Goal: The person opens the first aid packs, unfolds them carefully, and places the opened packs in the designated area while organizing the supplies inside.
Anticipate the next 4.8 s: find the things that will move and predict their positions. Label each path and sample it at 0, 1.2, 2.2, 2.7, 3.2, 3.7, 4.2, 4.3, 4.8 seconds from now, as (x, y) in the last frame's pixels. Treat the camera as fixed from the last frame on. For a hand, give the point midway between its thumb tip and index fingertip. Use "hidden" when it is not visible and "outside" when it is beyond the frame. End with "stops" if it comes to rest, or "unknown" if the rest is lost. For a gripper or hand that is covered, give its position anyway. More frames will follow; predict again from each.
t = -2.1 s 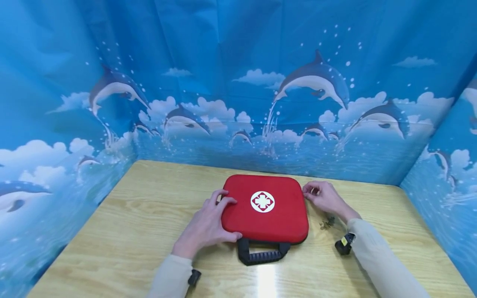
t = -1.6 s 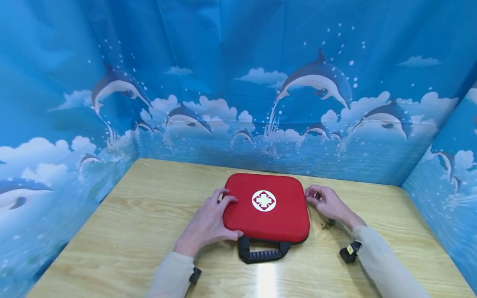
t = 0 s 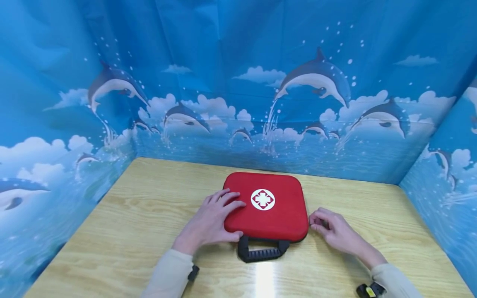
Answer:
red first aid case: (265, 207) (258, 202) (258, 203) (258, 202) (258, 202) (256, 200) stops
left hand: (243, 219) (243, 227) (243, 226) (243, 226) (244, 226) (246, 227) (252, 237) (252, 236) (246, 227)
right hand: (311, 227) (304, 199) (307, 209) (306, 215) (299, 225) (300, 215) (297, 198) (295, 196) (294, 192)

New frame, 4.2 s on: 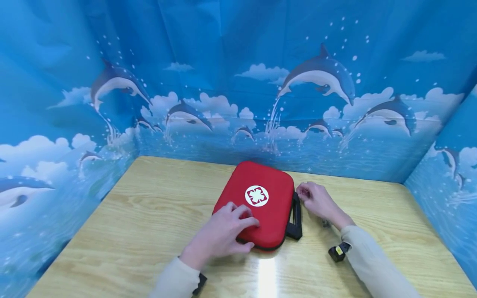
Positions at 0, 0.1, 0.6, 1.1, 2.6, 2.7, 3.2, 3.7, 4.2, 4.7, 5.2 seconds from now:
left hand: (254, 236) (254, 235) (248, 226) stops
right hand: (300, 197) (298, 195) (297, 191) (298, 194) (298, 218) (298, 219) (296, 229) (296, 235) (297, 236) (295, 233) (293, 235)

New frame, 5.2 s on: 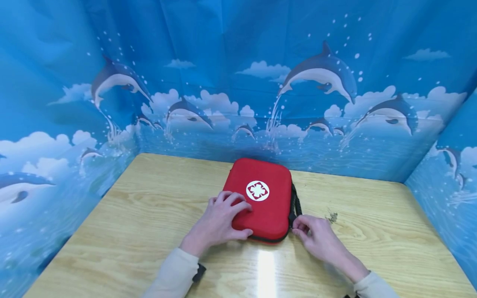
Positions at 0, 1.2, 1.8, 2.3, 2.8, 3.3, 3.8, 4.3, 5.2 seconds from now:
left hand: (251, 222) (249, 216) (247, 219) (248, 228) (252, 232) (252, 223) stops
right hand: (293, 233) (289, 243) (299, 238) (305, 218) (303, 199) (302, 194) (304, 198) (305, 203) (300, 221)

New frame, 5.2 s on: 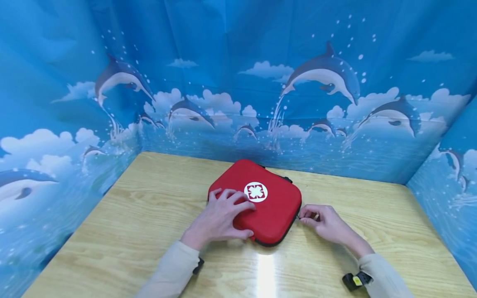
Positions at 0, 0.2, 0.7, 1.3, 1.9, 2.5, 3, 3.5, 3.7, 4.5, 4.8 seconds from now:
right hand: (301, 222) (300, 223) (296, 229) (294, 234) (306, 220) (309, 210) (311, 218) (311, 220) (310, 222) (310, 229) (308, 232)

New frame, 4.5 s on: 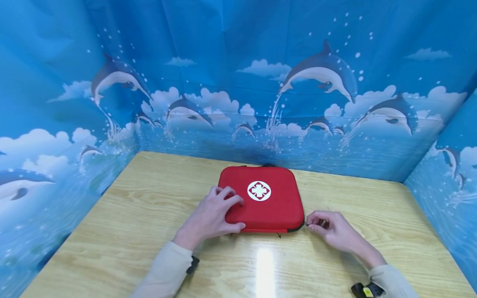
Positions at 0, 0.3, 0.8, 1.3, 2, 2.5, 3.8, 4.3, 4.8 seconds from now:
red first aid case: (261, 199) (261, 199) (260, 199) (261, 199) (265, 205) (266, 203) (272, 208) (270, 200) (271, 197)
right hand: (308, 228) (306, 231) (302, 236) (292, 241) (313, 223) (312, 204) (295, 221) (293, 218) (282, 223)

